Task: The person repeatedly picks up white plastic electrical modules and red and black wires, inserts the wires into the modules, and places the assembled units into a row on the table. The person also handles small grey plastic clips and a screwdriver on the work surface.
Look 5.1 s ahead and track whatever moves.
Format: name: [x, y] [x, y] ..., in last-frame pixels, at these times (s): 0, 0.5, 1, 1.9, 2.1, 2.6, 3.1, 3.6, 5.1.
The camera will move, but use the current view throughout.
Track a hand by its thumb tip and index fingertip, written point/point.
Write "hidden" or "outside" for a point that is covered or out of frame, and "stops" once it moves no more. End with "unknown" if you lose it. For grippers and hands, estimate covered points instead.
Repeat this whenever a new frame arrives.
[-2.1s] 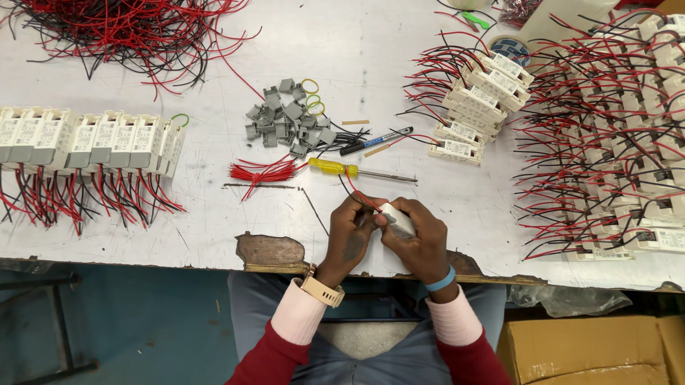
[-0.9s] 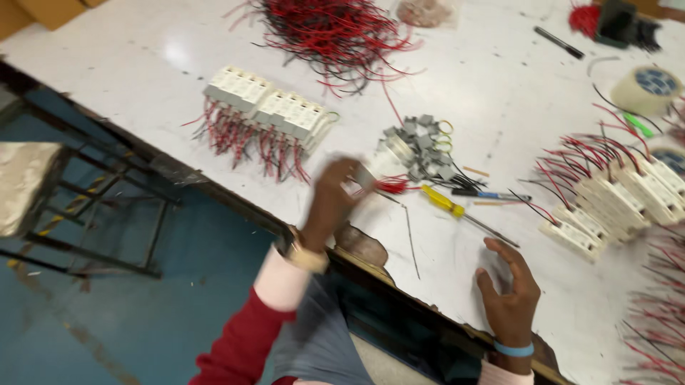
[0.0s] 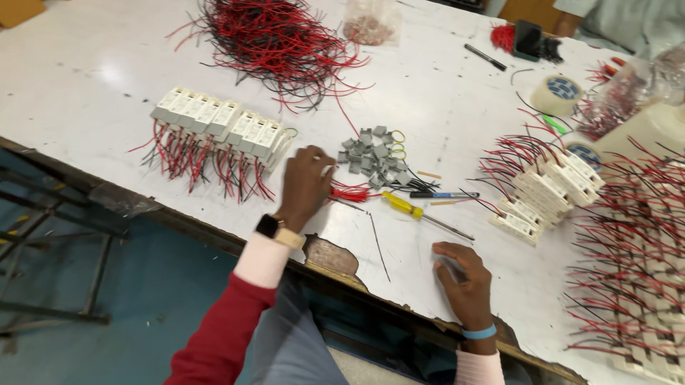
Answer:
white module with red and black wires: [515, 227] [515, 227] [515, 227] [515, 227] [515, 227] [515, 227] [520, 240] [478, 264] [451, 278]
small grey plastic clip: hidden hidden hidden [465, 255] [461, 242] [480, 252] [542, 267] [524, 270] [442, 267]
left hand: [330, 169]/[331, 162] [354, 160]/[358, 155] [364, 156]/[359, 156] [456, 247]/[452, 249] [416, 141]/[426, 138] [418, 161]/[436, 150] [500, 241]/[514, 234] [458, 259]/[467, 258] [428, 257]/[429, 247]
right hand: [436, 265]/[438, 249] [443, 264]/[443, 247] [443, 264]/[444, 248] [456, 252]/[467, 235] [461, 246]/[465, 235] [465, 250]/[475, 238] [527, 261]/[555, 256] [512, 276]/[535, 264] [438, 278]/[442, 261]

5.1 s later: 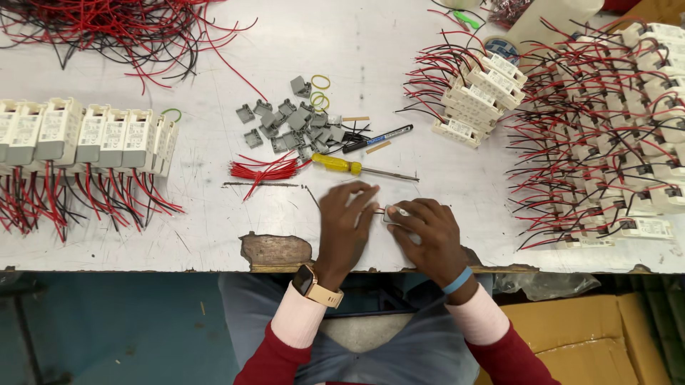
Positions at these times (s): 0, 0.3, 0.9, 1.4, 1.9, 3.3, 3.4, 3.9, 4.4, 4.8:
white module with red and black wires: [402, 217] [404, 208] [395, 212] [395, 211] [395, 215] [389, 212] [380, 211] [373, 207] [71, 110] [73, 118]
small grey plastic clip: [392, 215] [392, 203] [384, 219] [382, 214] [382, 216] [373, 208] [369, 210] [354, 211] [205, 173] [69, 138]
left hand: [375, 210]/[374, 199] [388, 210]/[379, 201] [392, 224]/[387, 199] [388, 214]/[384, 197] [386, 213]/[382, 201] [366, 199]/[371, 200] [358, 206]/[361, 214] [353, 223]/[346, 203] [78, 129]/[37, 129] [194, 113]/[187, 105]
right hand: [391, 226]/[391, 209] [392, 214]/[404, 194] [384, 223]/[396, 197] [384, 215]/[395, 195] [385, 219]/[395, 201] [388, 212]/[395, 197] [392, 208]/[393, 198] [399, 205]/[398, 197] [387, 203]/[387, 194] [386, 199]/[387, 192]

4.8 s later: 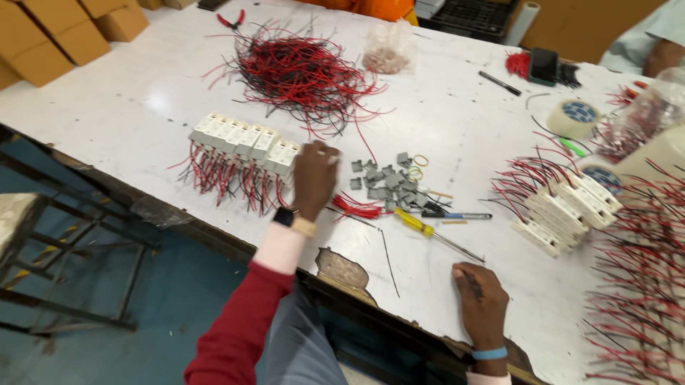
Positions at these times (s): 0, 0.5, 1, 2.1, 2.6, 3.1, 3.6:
small grey plastic clip: hidden [376, 193] [553, 315] [532, 322] [447, 281] [450, 288] [446, 281]
white module with red and black wires: [585, 203] [585, 203] [620, 206] [471, 288] [455, 289] [456, 285] [456, 281]
white module with red and black wires: [597, 192] [597, 192] [635, 196] [482, 274] [459, 265] stops
left hand: [334, 161]/[332, 156] [394, 199]/[395, 194] [587, 241]/[608, 216] [457, 293]/[464, 263] [430, 279]/[433, 272] stops
right hand: [456, 272]/[459, 266] [472, 273]/[480, 261] [542, 321]/[559, 306] [522, 322]/[537, 311] [438, 290]/[445, 270] stops

